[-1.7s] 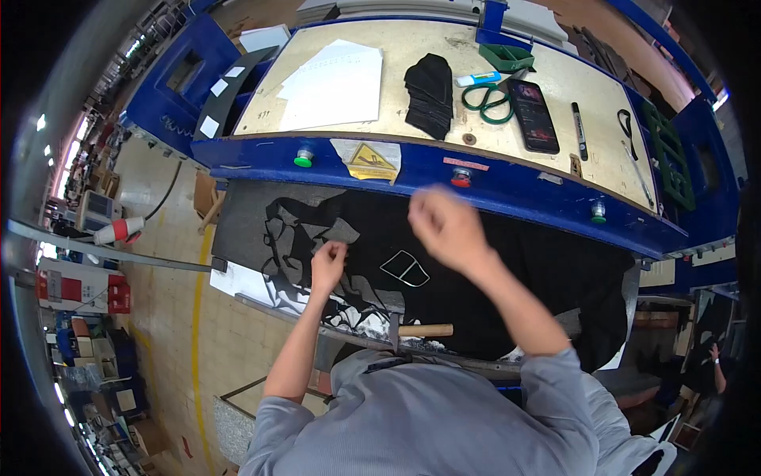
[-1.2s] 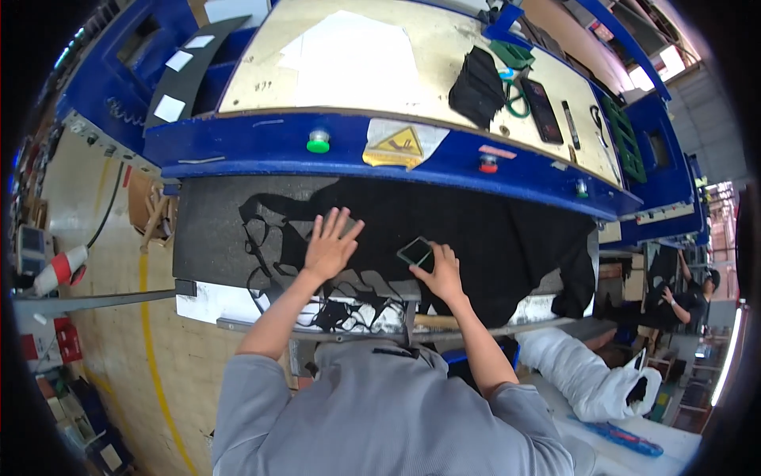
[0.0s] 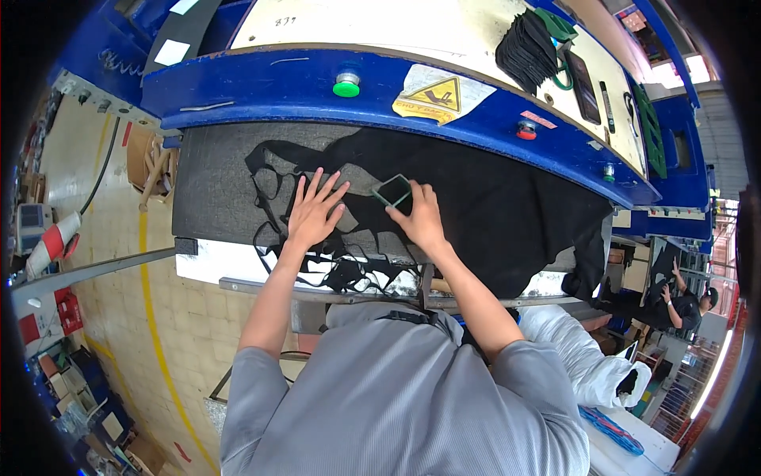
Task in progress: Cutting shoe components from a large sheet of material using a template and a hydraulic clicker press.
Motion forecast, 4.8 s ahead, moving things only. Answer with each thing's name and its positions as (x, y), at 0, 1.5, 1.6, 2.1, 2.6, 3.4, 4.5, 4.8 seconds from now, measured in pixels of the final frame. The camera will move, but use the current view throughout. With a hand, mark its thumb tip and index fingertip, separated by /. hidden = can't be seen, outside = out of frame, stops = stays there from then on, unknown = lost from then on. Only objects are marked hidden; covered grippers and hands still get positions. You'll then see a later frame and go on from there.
green metal cutting die: (394, 192) (396, 214) (403, 215) (409, 222) (413, 225) (411, 217) (400, 212) (400, 212)
left hand: (342, 206)/(347, 183) (339, 208)/(346, 184) (337, 208)/(344, 184) (356, 218)/(360, 196) (387, 220)/(390, 199) (376, 225)/(377, 215) (372, 202)/(374, 189) (373, 201)/(372, 190)
right hand: (390, 218)/(407, 187) (405, 236)/(410, 201) (408, 239)/(415, 205) (426, 244)/(431, 217) (430, 240)/(434, 234) (418, 224)/(423, 221) (405, 237)/(417, 217) (407, 237)/(414, 222)

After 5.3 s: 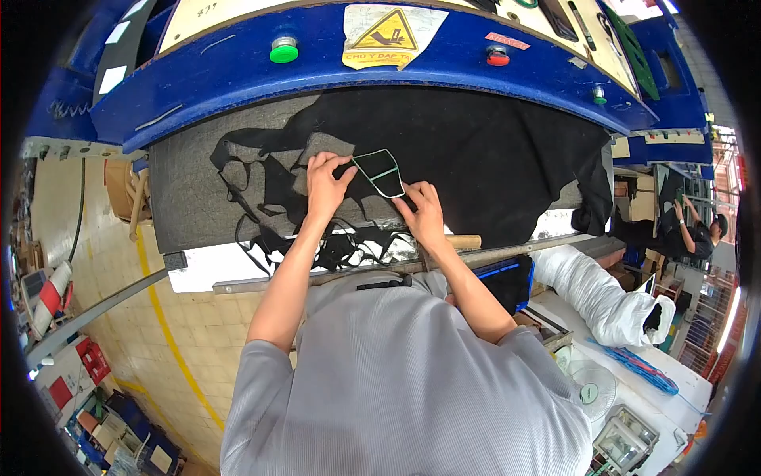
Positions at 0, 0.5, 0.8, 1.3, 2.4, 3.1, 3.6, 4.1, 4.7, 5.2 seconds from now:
green metal cutting die: (379, 173) (381, 167) (395, 105) (395, 105) (395, 105) (395, 105) (395, 105) (389, 156) (466, 177) (467, 184)
wooden-handled hammer: (451, 243) (445, 239) (445, 247) (631, 104) (625, 83) stops
sliding press tray with grey cutting board: (383, 184) (383, 184) (383, 184) (383, 184) (396, 171) (384, 149) (388, 165) (385, 204) (382, 196) (382, 196)
black cut shoe piece: hidden hidden hidden hidden hidden hidden hidden hidden (383, 181) (377, 211)
left hand: (353, 170)/(348, 159) (354, 169)/(348, 157) (346, 172)/(340, 160) (307, 164)/(310, 156) (323, 195)/(316, 209) (319, 176)/(314, 188) (326, 211)/(320, 224) (333, 251)/(330, 268) (390, 188)/(381, 179) (379, 225)/(380, 201)
right hand: (397, 201)/(402, 183) (442, 245)/(435, 226) (441, 256)/(442, 239) (617, 112)/(619, 111) (274, 98)/(291, 105) (394, 200)/(399, 186) (396, 213)/(400, 203) (380, 183)/(403, 191) (450, 196)/(458, 189) (383, 227)/(389, 230)

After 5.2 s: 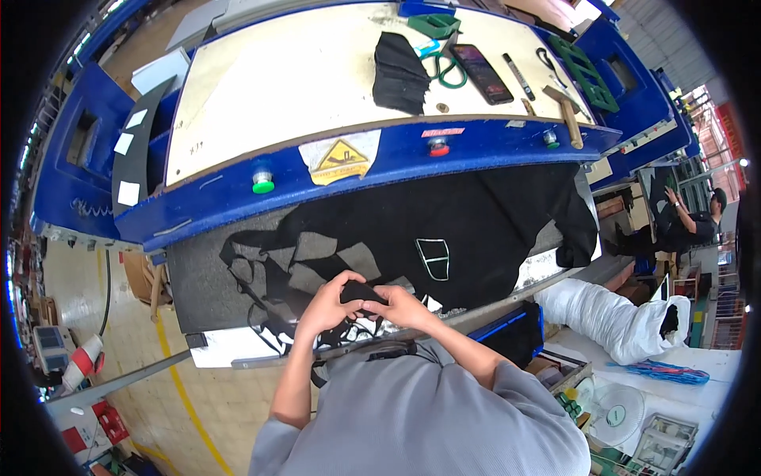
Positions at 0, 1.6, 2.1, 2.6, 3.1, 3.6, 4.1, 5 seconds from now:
green metal cutting die: (433, 258) (423, 260) (382, 242) (379, 242) (378, 246) (305, 238) (300, 236) (285, 235)
large black material sheet: (428, 232) (402, 239) (402, 235) (398, 231) (393, 232) (382, 233) (371, 229) (393, 230)
left hand: (363, 305)/(362, 284) (325, 287)/(317, 284) (285, 239)/(277, 240) (318, 198)/(306, 193) (302, 223)/(284, 212) (278, 244)/(269, 249) (272, 259)/(256, 255) (290, 248)/(280, 236)
right hand: (367, 305)/(374, 306) (421, 277)/(425, 262) (384, 262)/(387, 256) (382, 261)/(384, 254) (393, 270)/(388, 254) (328, 253)/(322, 241) (324, 250)/(319, 240) (323, 244)/(315, 219)

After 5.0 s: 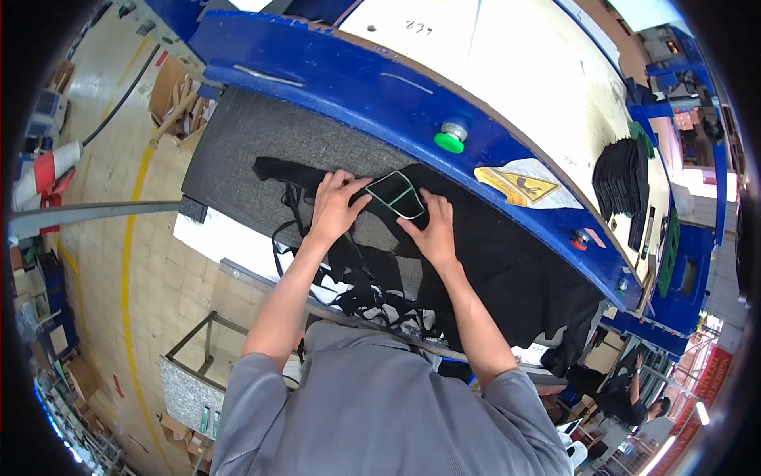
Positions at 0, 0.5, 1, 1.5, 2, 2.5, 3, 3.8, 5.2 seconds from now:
green metal cutting die: (396, 195) (399, 199) (405, 197) (416, 184) (416, 184) (416, 184) (416, 184) (375, 198) (433, 269)
sliding press tray with grey cutting board: (383, 248) (383, 248) (383, 248) (383, 248) (418, 220) (420, 211) (404, 237) (404, 252) (404, 252)
black cut shoe piece: hidden hidden hidden hidden hidden hidden hidden (355, 212) (373, 273)
left hand: (365, 197)/(366, 179) (365, 193)/(369, 177) (363, 193)/(366, 176) (354, 189)/(360, 166) (377, 260)/(375, 256) (382, 261)/(375, 261) (359, 291)/(352, 291) (344, 197)/(345, 194) (386, 250)/(392, 231)
right hand: (403, 220)/(416, 192) (395, 221)/(413, 199) (395, 219)/(413, 198) (402, 215)/(423, 195) (436, 191)/(421, 216) (411, 289)/(418, 277) (399, 300)/(409, 290) (365, 219)/(378, 222) (414, 276)/(422, 256)

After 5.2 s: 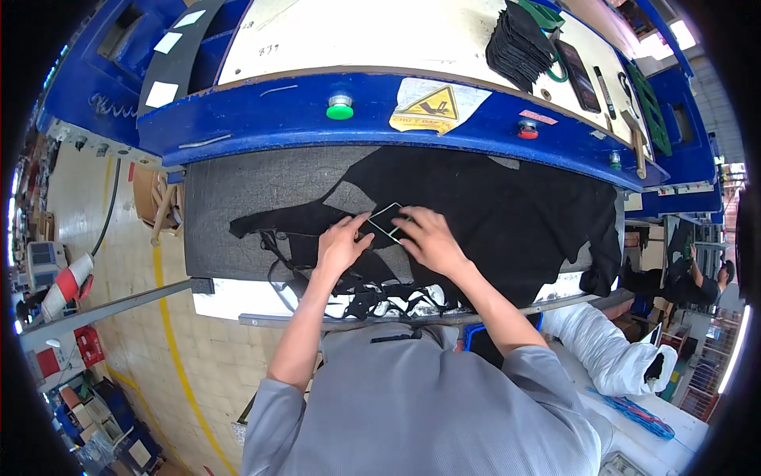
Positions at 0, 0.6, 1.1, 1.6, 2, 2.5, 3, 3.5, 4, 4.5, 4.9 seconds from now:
green metal cutting die: (388, 221) (399, 222) (391, 221) (379, 210) (388, 183) (388, 183) (388, 183) (388, 183) (376, 194) (474, 224) (473, 233)
sliding press tray with grey cutting board: (402, 234) (402, 234) (402, 234) (402, 234) (402, 234) (406, 200) (404, 189) (409, 202) (405, 233) stops
left hand: (370, 235)/(368, 217) (365, 229)/(364, 216) (358, 232)/(358, 223) (358, 234)/(358, 225) (343, 232)/(333, 211) (345, 234)/(345, 229) (348, 218)/(345, 218) (344, 246)/(342, 242) (348, 220)/(343, 216) (384, 232)/(380, 224) (385, 208)/(381, 201)
right hand: (404, 247)/(401, 225) (413, 245)/(415, 227) (410, 244)/(411, 226) (413, 246)/(412, 226) (421, 231)/(425, 209) (335, 127)/(348, 138) (401, 250)/(406, 237) (402, 270)/(406, 263) (384, 224)/(393, 221) (442, 241)/(448, 233) (390, 232)/(397, 234)

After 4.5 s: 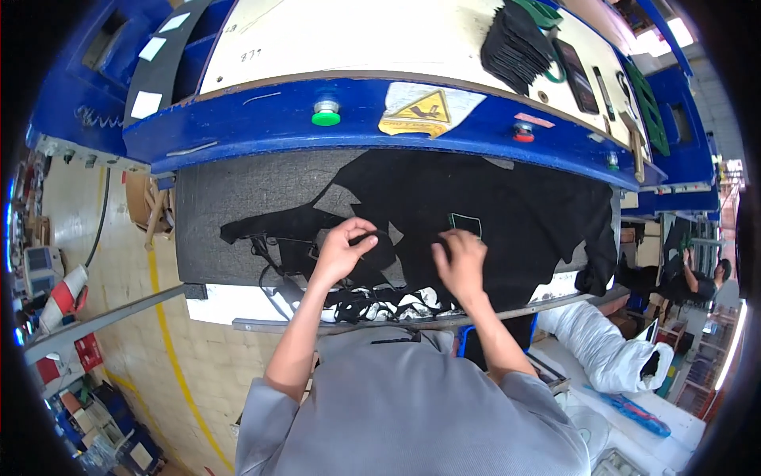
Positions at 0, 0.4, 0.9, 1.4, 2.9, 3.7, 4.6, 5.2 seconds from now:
green metal cutting die: (466, 230) (466, 238) (466, 238) (466, 238) (466, 238) (425, 250) (431, 235) (431, 235)
large black material sheet: (452, 217) (452, 217) (452, 217) (452, 217) (452, 217) (452, 217) (473, 231) (454, 219)
black cut shoe piece: (373, 244) (372, 228) (370, 229) (380, 219) hidden hidden hidden hidden
left hand: (375, 237)/(371, 230) (376, 213)/(372, 205) (374, 213)/(363, 198) (378, 219)/(374, 200) (450, 88)/(442, 114) (385, 252)/(380, 242) (356, 173)/(346, 171) (322, 161)/(315, 146)
right hand: (435, 246)/(441, 237) (382, 237)/(389, 238) (380, 236)/(388, 236) (377, 229)/(391, 207) (559, 82)/(561, 74) (422, 264)/(422, 254) (465, 169)/(473, 164) (454, 144)/(456, 140)

